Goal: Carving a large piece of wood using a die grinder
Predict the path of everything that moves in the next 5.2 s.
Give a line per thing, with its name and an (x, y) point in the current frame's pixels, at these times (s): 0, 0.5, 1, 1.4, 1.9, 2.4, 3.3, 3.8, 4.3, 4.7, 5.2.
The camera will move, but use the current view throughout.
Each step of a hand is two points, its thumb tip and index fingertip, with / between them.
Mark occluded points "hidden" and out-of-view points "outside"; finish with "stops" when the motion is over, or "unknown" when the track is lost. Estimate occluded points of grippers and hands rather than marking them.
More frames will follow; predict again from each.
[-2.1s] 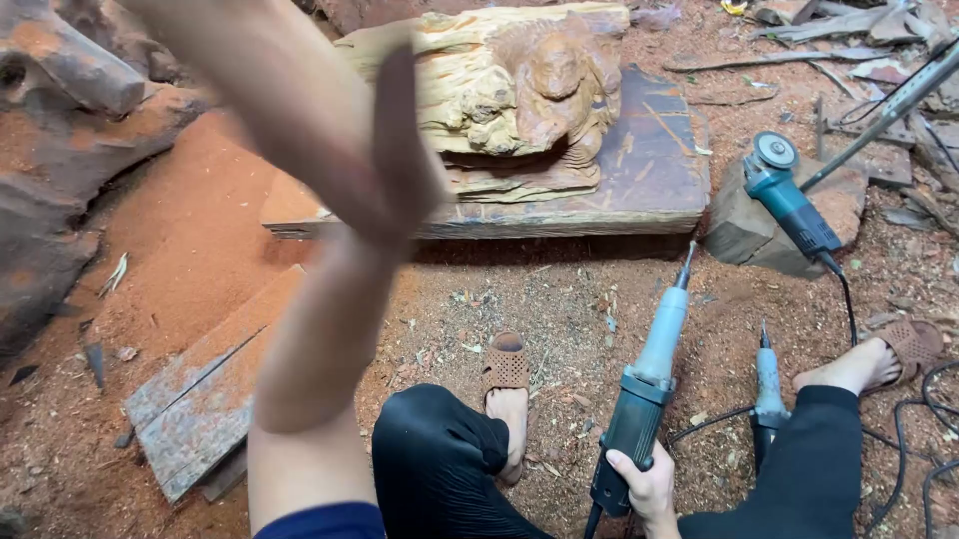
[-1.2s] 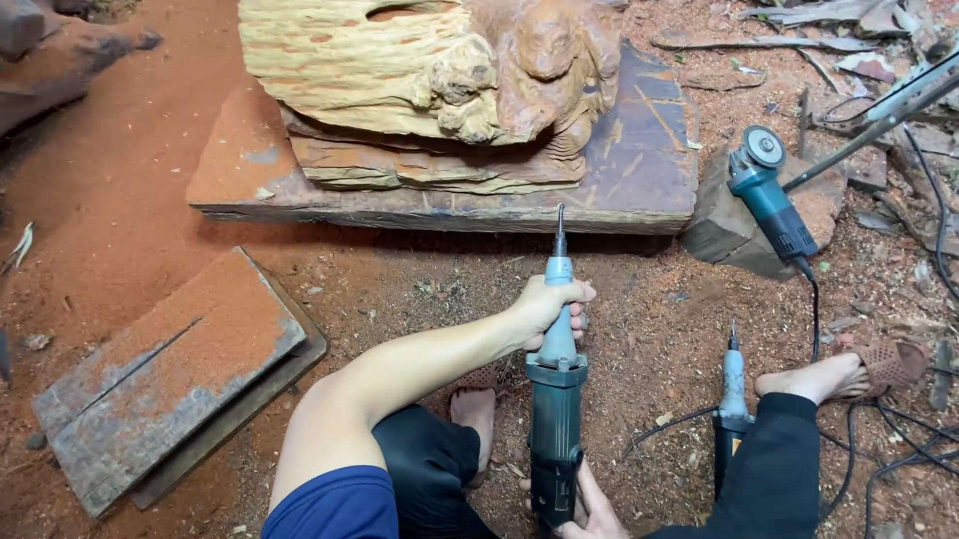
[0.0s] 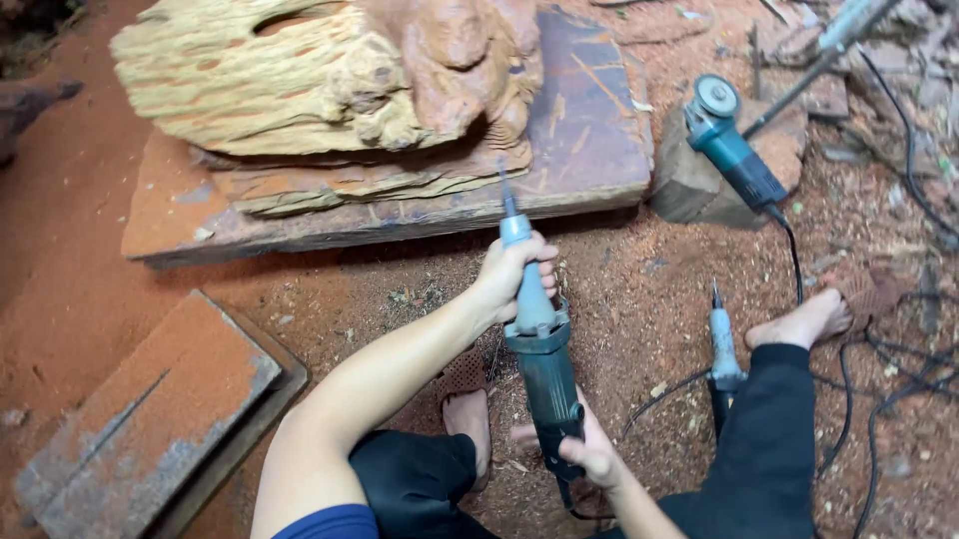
large teal and grey die grinder: (538, 335) (563, 269) (556, 241) (554, 236) (557, 241) (561, 242) (557, 256) (568, 264) (542, 252) (552, 256) (541, 251)
left hand: (556, 251)/(542, 244) (563, 173)/(537, 183) (553, 142)/(541, 157) (551, 141)/(540, 155) (549, 145)/(537, 159) (551, 147)/(542, 162) (548, 159)/(545, 166) (553, 172)/(540, 177) (528, 165)/(518, 147) (539, 169)/(528, 149) (524, 164)/(521, 149)
right hand: (567, 432)/(562, 365) (583, 364)/(611, 299) (578, 336)/(600, 268) (573, 334)/(596, 264) (578, 339)/(602, 270) (580, 341)/(605, 272) (575, 349)/(603, 279) (587, 348)/(615, 282) (572, 345)/(588, 278) (577, 342)/(596, 276) (569, 342)/(585, 278)

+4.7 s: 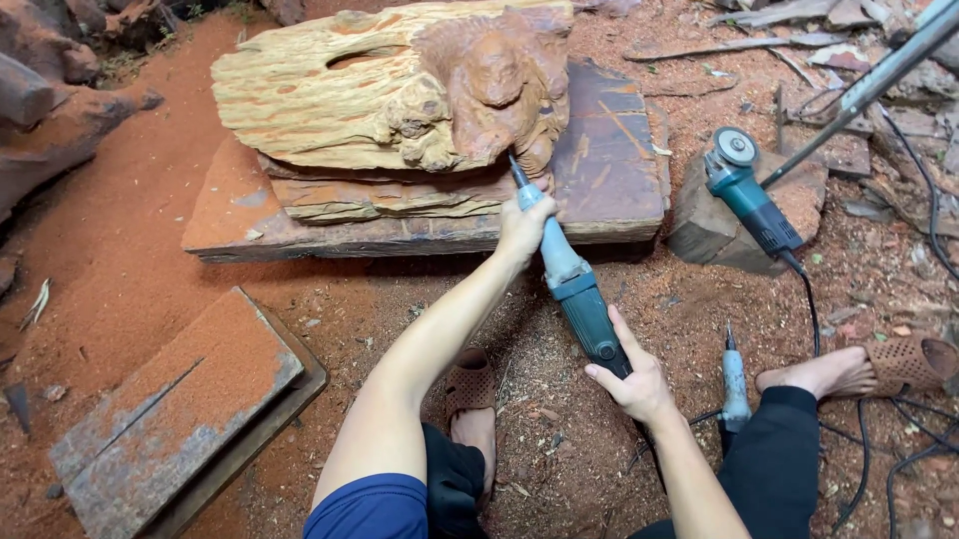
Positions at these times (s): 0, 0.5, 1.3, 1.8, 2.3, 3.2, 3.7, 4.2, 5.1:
large teal and grey die grinder: (571, 284) (560, 278) (565, 285) (568, 290) (566, 288) (572, 260) stops
left hand: (564, 202)/(555, 184) (551, 197)/(548, 184) (556, 202)/(553, 192) (560, 206)/(546, 186) (558, 205)/(551, 187) (575, 173)/(561, 182) (570, 164)/(561, 173) (571, 172)/(561, 183) (560, 177)/(546, 169)
right hand: (590, 369)/(612, 306) (582, 368)/(602, 308) (579, 370)/(602, 309) (576, 372)/(602, 314) (574, 374)/(599, 316) (578, 349)/(609, 287) (578, 343)/(611, 282) (580, 351)/(612, 288) (586, 362)/(614, 295)

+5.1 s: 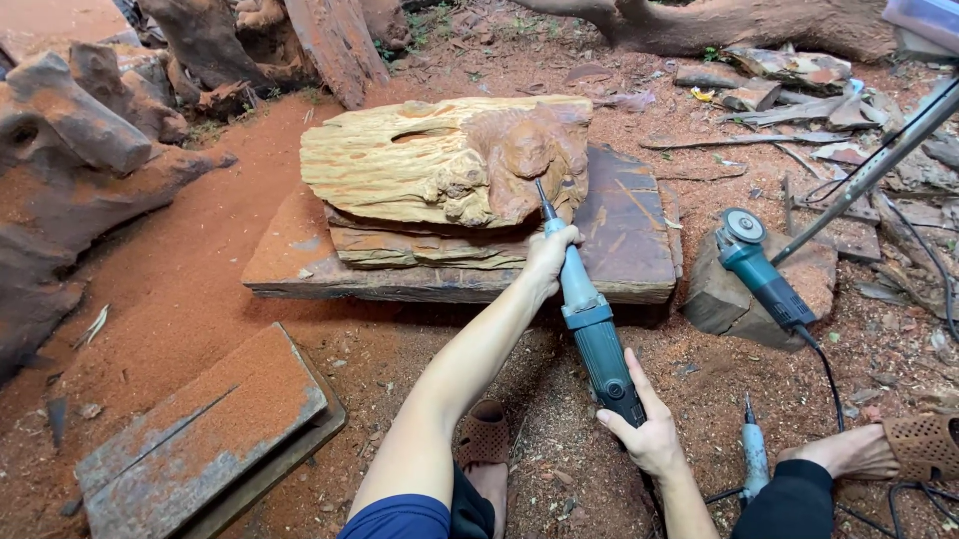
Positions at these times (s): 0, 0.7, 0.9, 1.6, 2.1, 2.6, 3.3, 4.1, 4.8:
left hand: (581, 239)/(569, 233) (581, 244)/(573, 245) (584, 247)/(576, 251) (586, 251)/(576, 253) (585, 248)/(573, 255) (582, 248)/(576, 254) (586, 243)/(580, 250) (582, 250)/(575, 257) (589, 253)/(573, 248)

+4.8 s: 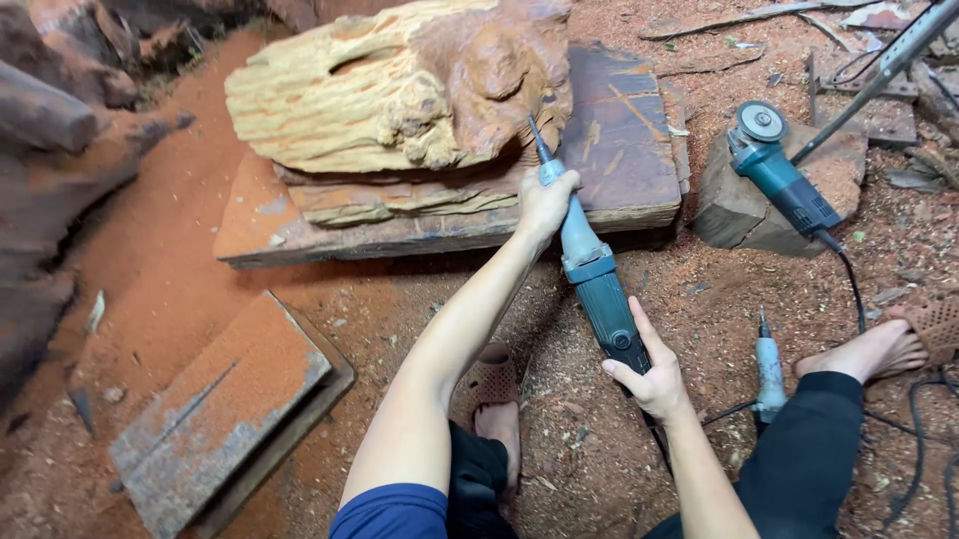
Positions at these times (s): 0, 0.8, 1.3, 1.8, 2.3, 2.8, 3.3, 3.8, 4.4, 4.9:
large teal and grey die grinder: (589, 268) (590, 272) (599, 285) (592, 270) (585, 261) (581, 266) (581, 262) (547, 302) (589, 278) (585, 264)
left hand: (583, 181)/(565, 176) (579, 185)/(574, 176) (590, 198)/(582, 199) (582, 180)/(569, 186) (570, 175)/(561, 177) (580, 175)/(568, 173) (583, 176)/(571, 173) (534, 211)/(532, 222) (597, 190)/(591, 181) (580, 185)/(572, 177)
right hand: (607, 365)/(636, 301) (615, 373)/(639, 314) (617, 386)/(642, 330) (618, 371)/(644, 314) (612, 360)/(637, 301) (608, 369)/(633, 315) (597, 365)/(630, 311) (608, 397)/(593, 334) (599, 372)/(626, 314) (611, 358)/(629, 298)

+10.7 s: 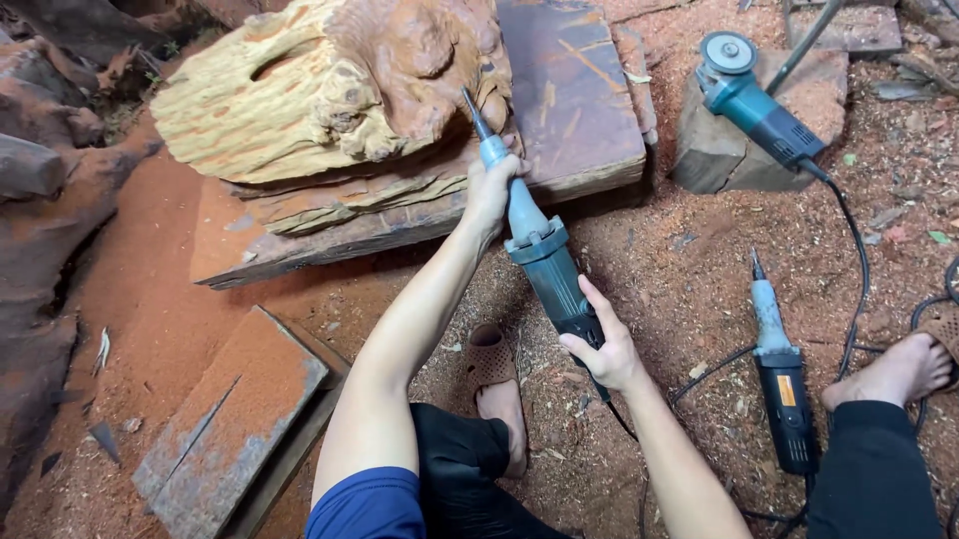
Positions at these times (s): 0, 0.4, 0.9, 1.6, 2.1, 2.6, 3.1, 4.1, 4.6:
large teal and grey die grinder: (536, 246) (537, 245) (540, 254) (538, 261) (537, 261) (540, 258) (535, 257) (536, 254) (580, 235)
left hand: (527, 162)/(518, 155) (534, 162)/(527, 142) (531, 170)/(520, 145) (524, 183)/(521, 176) (526, 183)/(523, 180) (528, 183)/(526, 172) (523, 182)/(521, 168) (527, 178)/(527, 163) (559, 150)/(554, 140)
right hand: (557, 339)/(578, 279) (561, 340)/(580, 281) (560, 344)/(582, 285) (563, 349)/(581, 292) (562, 348)/(580, 291) (561, 346)/(580, 290) (561, 346)/(577, 289) (560, 345)/(578, 285) (615, 318)/(640, 249)

